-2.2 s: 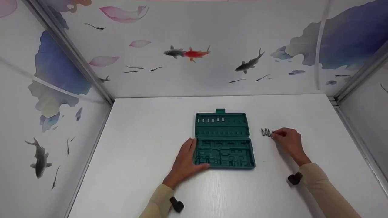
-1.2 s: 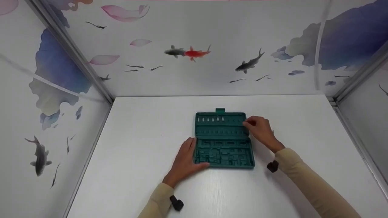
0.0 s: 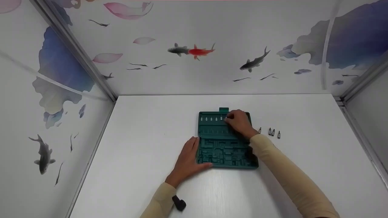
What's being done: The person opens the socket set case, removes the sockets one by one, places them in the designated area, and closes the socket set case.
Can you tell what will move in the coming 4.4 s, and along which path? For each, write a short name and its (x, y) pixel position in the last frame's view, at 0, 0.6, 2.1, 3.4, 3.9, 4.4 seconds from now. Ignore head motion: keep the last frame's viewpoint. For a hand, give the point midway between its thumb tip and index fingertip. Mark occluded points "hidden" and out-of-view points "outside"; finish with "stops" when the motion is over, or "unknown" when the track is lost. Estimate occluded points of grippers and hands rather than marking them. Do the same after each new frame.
small silver bit socket: (226, 119) (227, 118) (262, 125) (285, 134) (283, 135) hidden
right hand: (228, 119) (229, 118) (264, 125) (286, 135) (284, 136) (278, 130)

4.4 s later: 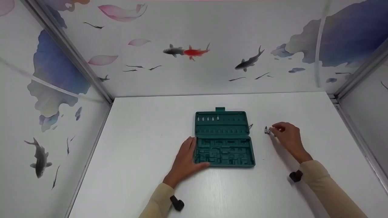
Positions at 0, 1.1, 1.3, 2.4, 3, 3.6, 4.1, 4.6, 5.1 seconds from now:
small silver bit socket: (218, 118) (218, 118) (218, 118) (218, 118) (218, 117) (222, 109) (240, 112) (266, 120) (278, 126)
small silver bit socket: (251, 126) (252, 129) (253, 130) (257, 132) stops
right hand: (274, 128) (254, 128) (249, 125) (220, 119) (221, 118) (223, 112) (242, 114) (267, 121) (279, 128)

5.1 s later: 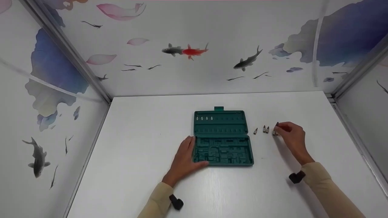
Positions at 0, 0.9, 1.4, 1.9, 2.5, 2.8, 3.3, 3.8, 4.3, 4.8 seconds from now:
right hand: (277, 127) (282, 133) (281, 133) (281, 133) (279, 129) (267, 125) (244, 121) (226, 119) (213, 119) (214, 118)

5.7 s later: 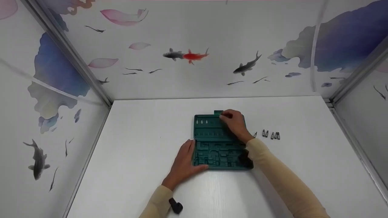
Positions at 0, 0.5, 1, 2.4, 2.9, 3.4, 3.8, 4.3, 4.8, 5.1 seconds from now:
small silver bit socket: (220, 116) (235, 122) (253, 129) (283, 136) stops
right hand: (223, 116) (238, 123) (254, 130) (285, 138) (284, 137) (285, 135) (276, 125) (247, 125) (230, 125) (222, 125)

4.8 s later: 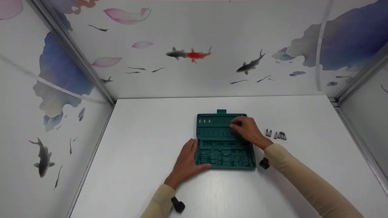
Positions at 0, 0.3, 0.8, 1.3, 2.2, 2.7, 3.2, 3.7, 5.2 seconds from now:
small silver bit socket: (210, 121) (210, 121) (210, 121) (210, 121) (210, 120) (215, 114) (231, 120) (246, 122) (290, 131)
right hand: (233, 125) (225, 124) (214, 123) (211, 122) (212, 119) (217, 116) (232, 122) (248, 123) (291, 132)

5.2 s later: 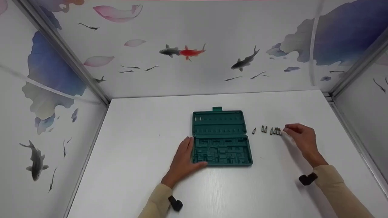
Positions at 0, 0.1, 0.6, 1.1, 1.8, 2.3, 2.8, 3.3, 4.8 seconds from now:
right hand: (286, 128) (287, 129) (287, 133) (285, 133) (284, 130) (263, 128) (242, 127) (227, 123) (202, 120)

